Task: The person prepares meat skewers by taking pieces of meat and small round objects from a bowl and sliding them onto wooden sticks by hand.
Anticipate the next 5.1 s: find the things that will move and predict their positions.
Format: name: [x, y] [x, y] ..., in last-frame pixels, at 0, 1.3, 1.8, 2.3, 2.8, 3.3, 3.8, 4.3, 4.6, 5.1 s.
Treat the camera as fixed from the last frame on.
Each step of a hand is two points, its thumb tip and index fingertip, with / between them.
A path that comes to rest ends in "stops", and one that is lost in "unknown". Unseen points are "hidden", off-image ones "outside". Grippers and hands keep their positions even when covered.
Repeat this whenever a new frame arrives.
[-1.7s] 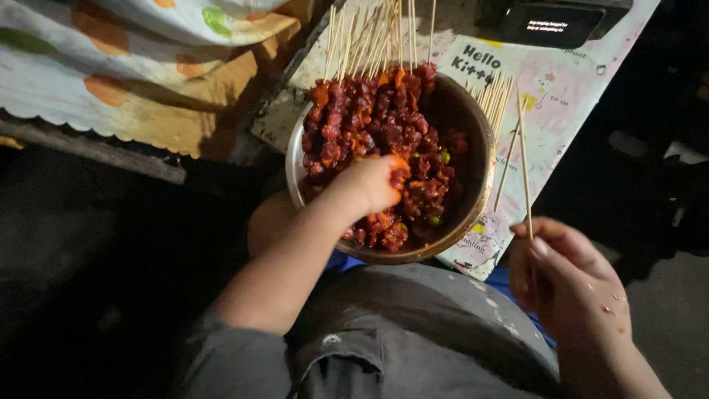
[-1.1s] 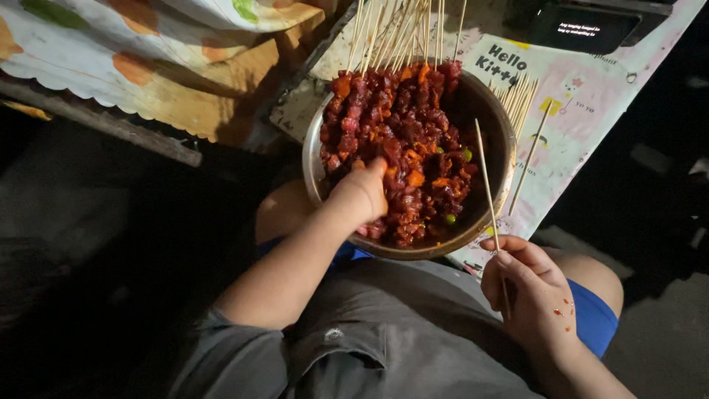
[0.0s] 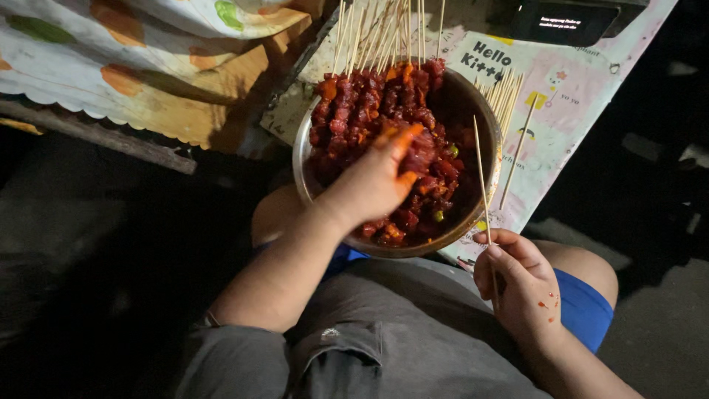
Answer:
wooden skewer: [485, 207] [467, 211] [458, 211] [452, 215] [445, 221] [436, 224] [437, 226] [435, 224] [436, 220] [429, 216]
bright red meat chunk: [418, 152] hidden [397, 168] [382, 157] [391, 137] [394, 144] [403, 156] [410, 163] [406, 159] [399, 156]
left hand: [408, 181]/[419, 136] [402, 201]/[401, 191] [399, 171]/[406, 159] [393, 160]/[395, 149] [385, 141]/[399, 133] [383, 138]/[402, 136] [392, 149]/[408, 144] [398, 158]/[414, 153] [392, 153]/[410, 147] [389, 152]/[408, 145]
right hand: [495, 249]/[480, 240] [479, 252]/[467, 249] [472, 255]/[461, 250] [467, 257]/[456, 252] [458, 259]/[450, 257] [453, 261]/[444, 262] [452, 261]/[442, 261] [455, 257]/[443, 264] [451, 263]/[449, 251] [448, 260]/[448, 248]

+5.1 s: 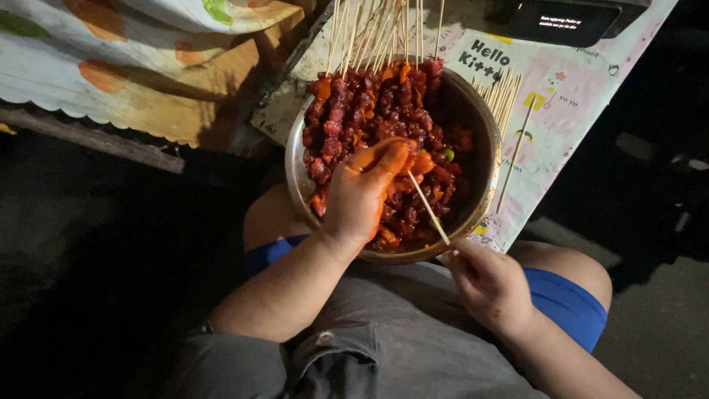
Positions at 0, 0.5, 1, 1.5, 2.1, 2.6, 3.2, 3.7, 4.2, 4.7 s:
wooden skewer: [433, 216] [442, 216] [444, 220] [451, 221] [441, 224] [442, 224] [439, 224] [435, 224] [435, 221] [440, 223]
bright red meat chunk: [407, 155] [408, 150] [418, 161] [376, 138] [385, 140] [405, 155] [409, 164] [410, 169] [409, 163] [421, 176]
left hand: [396, 151]/[415, 144] [388, 140]/[417, 135] [410, 152]/[428, 147] [378, 135]/[384, 112] [390, 144]/[401, 134] [397, 146]/[413, 141] [405, 157]/[417, 146] [400, 158]/[418, 153] [400, 154]/[416, 147] [417, 166]/[436, 170]

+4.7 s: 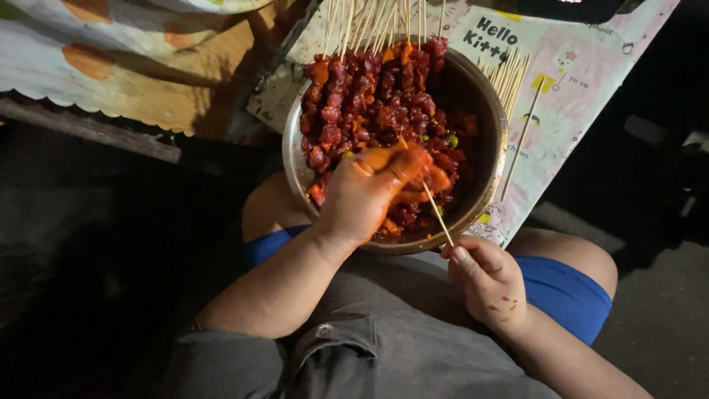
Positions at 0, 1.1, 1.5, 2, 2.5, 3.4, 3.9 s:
wooden skewer: [439, 215] [465, 200] [466, 202] [460, 205] [460, 204] [441, 219] [434, 221]
bright red meat chunk: [419, 167] [459, 182] [461, 183] [454, 188] [454, 187] [432, 204] [426, 207]
left hand: [414, 157]/[434, 160] [413, 184]/[406, 183] [397, 165]/[398, 158] [388, 157]/[399, 143] [398, 174]/[391, 159] [378, 134]/[399, 134] [385, 144]/[404, 138]
right hand: [459, 250]/[448, 253] [480, 241]/[467, 239] [481, 242]/[468, 240] [477, 245]/[464, 244] [477, 245]/[462, 243] [458, 257]/[449, 255] [454, 259]/[447, 255]

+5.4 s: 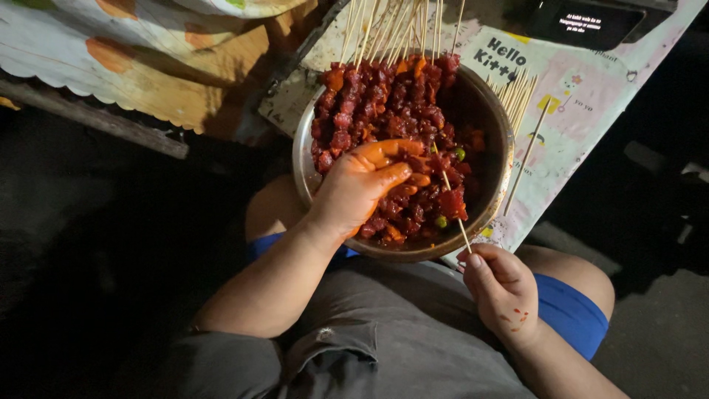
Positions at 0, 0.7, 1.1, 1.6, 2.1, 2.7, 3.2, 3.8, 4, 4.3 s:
wooden skewer: [460, 222] [447, 228] [445, 227] [440, 229] [446, 228] [444, 231] [450, 231] [464, 216] stops
bright red meat chunk: [452, 204] [440, 215] [437, 214] [433, 218] [440, 216] [437, 220] [443, 218] [461, 205] stops
dark red meat piece: [417, 165] [400, 151] [406, 161] [403, 167] [416, 173] [416, 174] [433, 198] [455, 185] stops
left hand: [406, 166]/[422, 141] [388, 145]/[403, 129] [396, 144]/[412, 141] [399, 147]/[415, 145] [402, 156]/[415, 156] [413, 160]/[419, 157] [434, 185]/[439, 183] [397, 172]/[395, 156] [383, 192]/[383, 189] [367, 221]/[371, 213]
right hand: [475, 259]/[463, 259] [466, 267]/[456, 265] [462, 266]/[454, 262] [459, 267]/[451, 261] [461, 265]/[454, 261] [461, 269]/[451, 264] [466, 268]/[457, 265] [480, 261]/[468, 259] stops

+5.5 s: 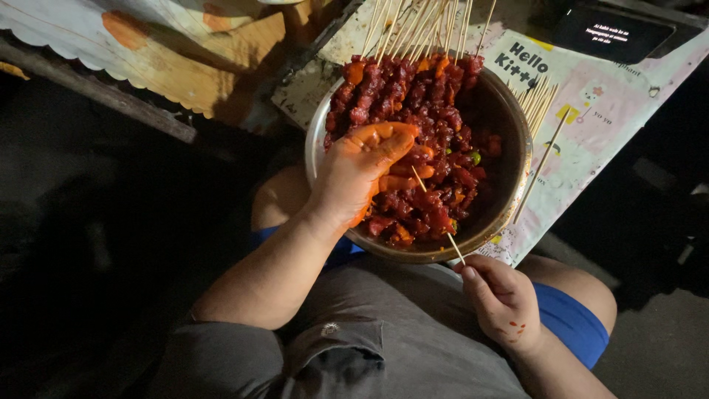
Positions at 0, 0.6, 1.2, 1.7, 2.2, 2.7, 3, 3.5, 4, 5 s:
wooden skewer: [449, 233] [446, 234] [450, 232] [449, 234] [450, 234] [455, 232] [461, 230] [462, 229] [460, 229] [457, 218]
bright red meat chunk: [441, 219] [439, 223] [444, 222] [443, 223] [444, 223] [448, 217] [456, 210] [456, 203] [455, 208] [456, 216]
dark red meat piece: [431, 202] [432, 206] [437, 206] [434, 209] [436, 209] [441, 202] [450, 196] [450, 186] [448, 189] [450, 195]
dark red meat piece: [400, 147] [404, 159] [419, 183] [426, 188] [431, 192] [435, 188] [442, 176] [443, 167] [441, 169] [440, 177]
left hand: [402, 137]/[415, 131] [416, 156]/[425, 151] [422, 161]/[428, 165] [426, 171]/[428, 170] [427, 174]/[428, 173] [426, 184]/[433, 154] [459, 217]/[468, 208] [460, 192]/[472, 189] [458, 199]/[472, 207] [458, 197]/[470, 181]

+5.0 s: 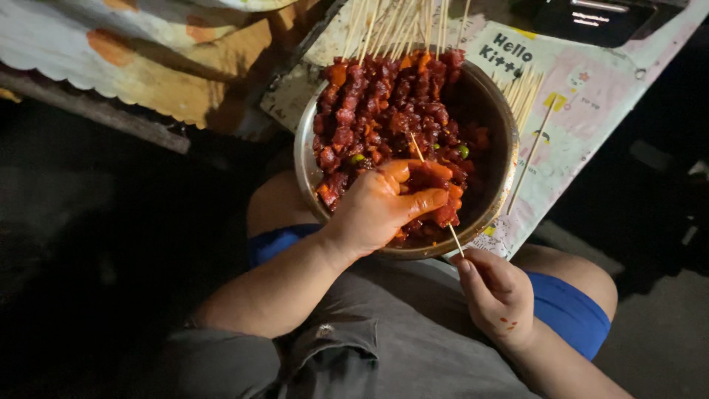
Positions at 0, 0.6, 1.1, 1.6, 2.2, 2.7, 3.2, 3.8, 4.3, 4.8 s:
wooden skewer: [446, 215] [456, 208] [459, 209] [458, 209] [435, 227] [433, 229] [438, 231] [441, 233] [444, 229] [448, 228]
bright red meat chunk: [445, 213] [453, 205] [458, 207] [457, 206] [428, 217] [427, 220] [433, 224] [436, 226] [439, 220] [446, 218]
dark red meat piece: [438, 193] [447, 188] [452, 189] [451, 187] [419, 202] [418, 207] [424, 210] [428, 212] [431, 204] [437, 203]
dark red meat piece: [428, 175] [441, 168] [444, 168] [445, 169] [411, 188] [408, 193] [415, 196] [419, 199] [422, 186] [426, 186]
small red meat piece: hidden hidden hidden [388, 172] [383, 143] [375, 146] [388, 164] [402, 181] [411, 158] [415, 154]
left hand: [441, 194]/[452, 178] [376, 229]/[362, 222] [373, 230]/[361, 222] [396, 177]/[405, 160] [370, 131]/[389, 127] [372, 133]/[385, 128] [391, 155]/[399, 150] [408, 172]/[412, 164] [436, 206]/[445, 195] [449, 224]/[450, 186]

